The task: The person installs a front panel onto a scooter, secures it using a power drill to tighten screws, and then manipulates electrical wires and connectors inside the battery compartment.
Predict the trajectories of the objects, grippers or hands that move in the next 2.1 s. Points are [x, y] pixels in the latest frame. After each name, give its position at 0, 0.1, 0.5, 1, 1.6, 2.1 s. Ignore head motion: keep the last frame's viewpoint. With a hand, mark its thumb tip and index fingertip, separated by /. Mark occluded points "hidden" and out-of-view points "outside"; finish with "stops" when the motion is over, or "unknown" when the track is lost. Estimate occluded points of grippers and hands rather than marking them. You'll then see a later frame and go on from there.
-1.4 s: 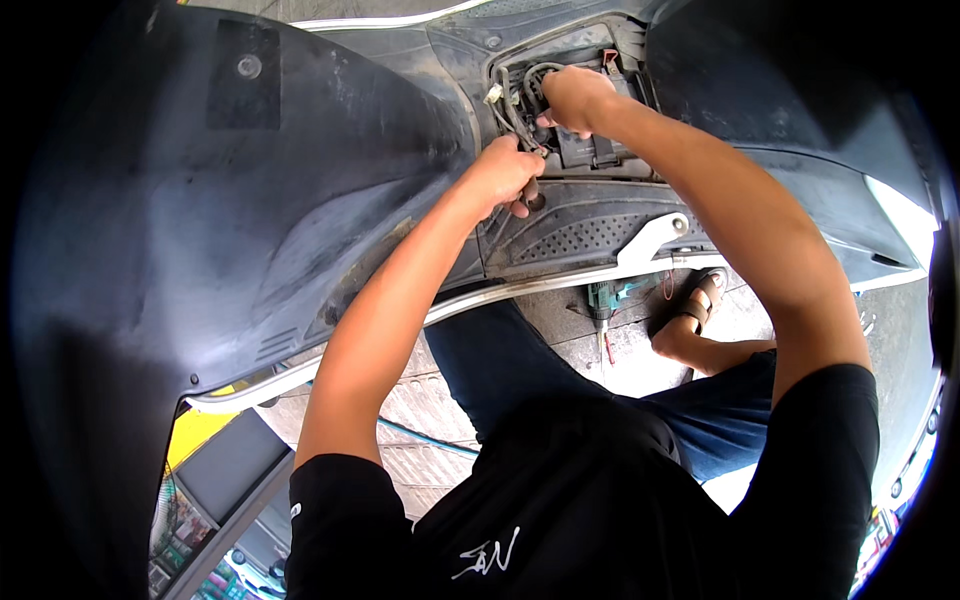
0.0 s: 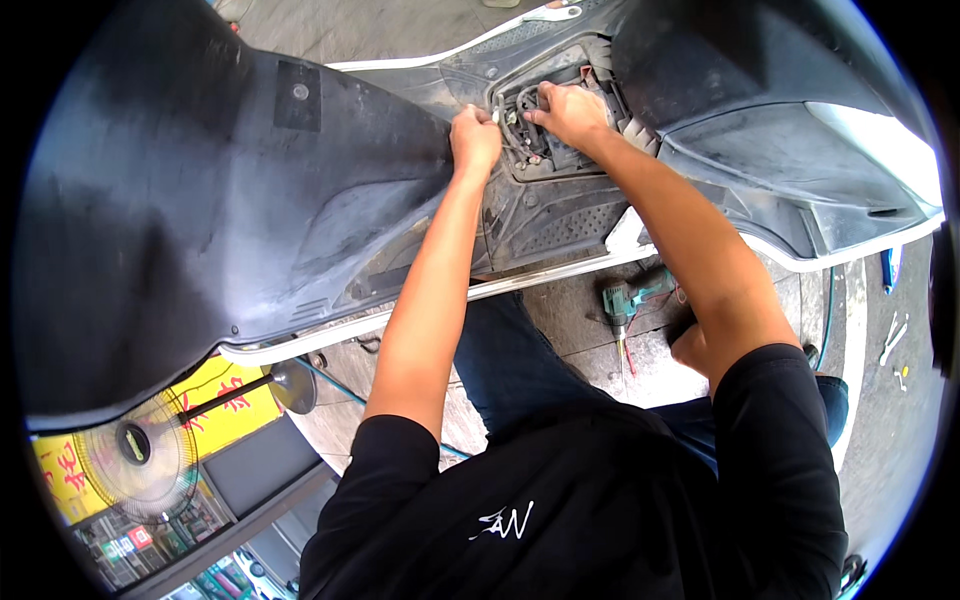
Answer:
left hand: [488, 120]/[487, 122] [500, 123]/[496, 123] [507, 143]/[502, 132] [516, 150]/[495, 126] stops
right hand: [528, 115]/[550, 103] [529, 113]/[555, 91] [519, 115]/[544, 87] [522, 111]/[550, 83] [545, 116]/[530, 105] [541, 120]/[522, 114]

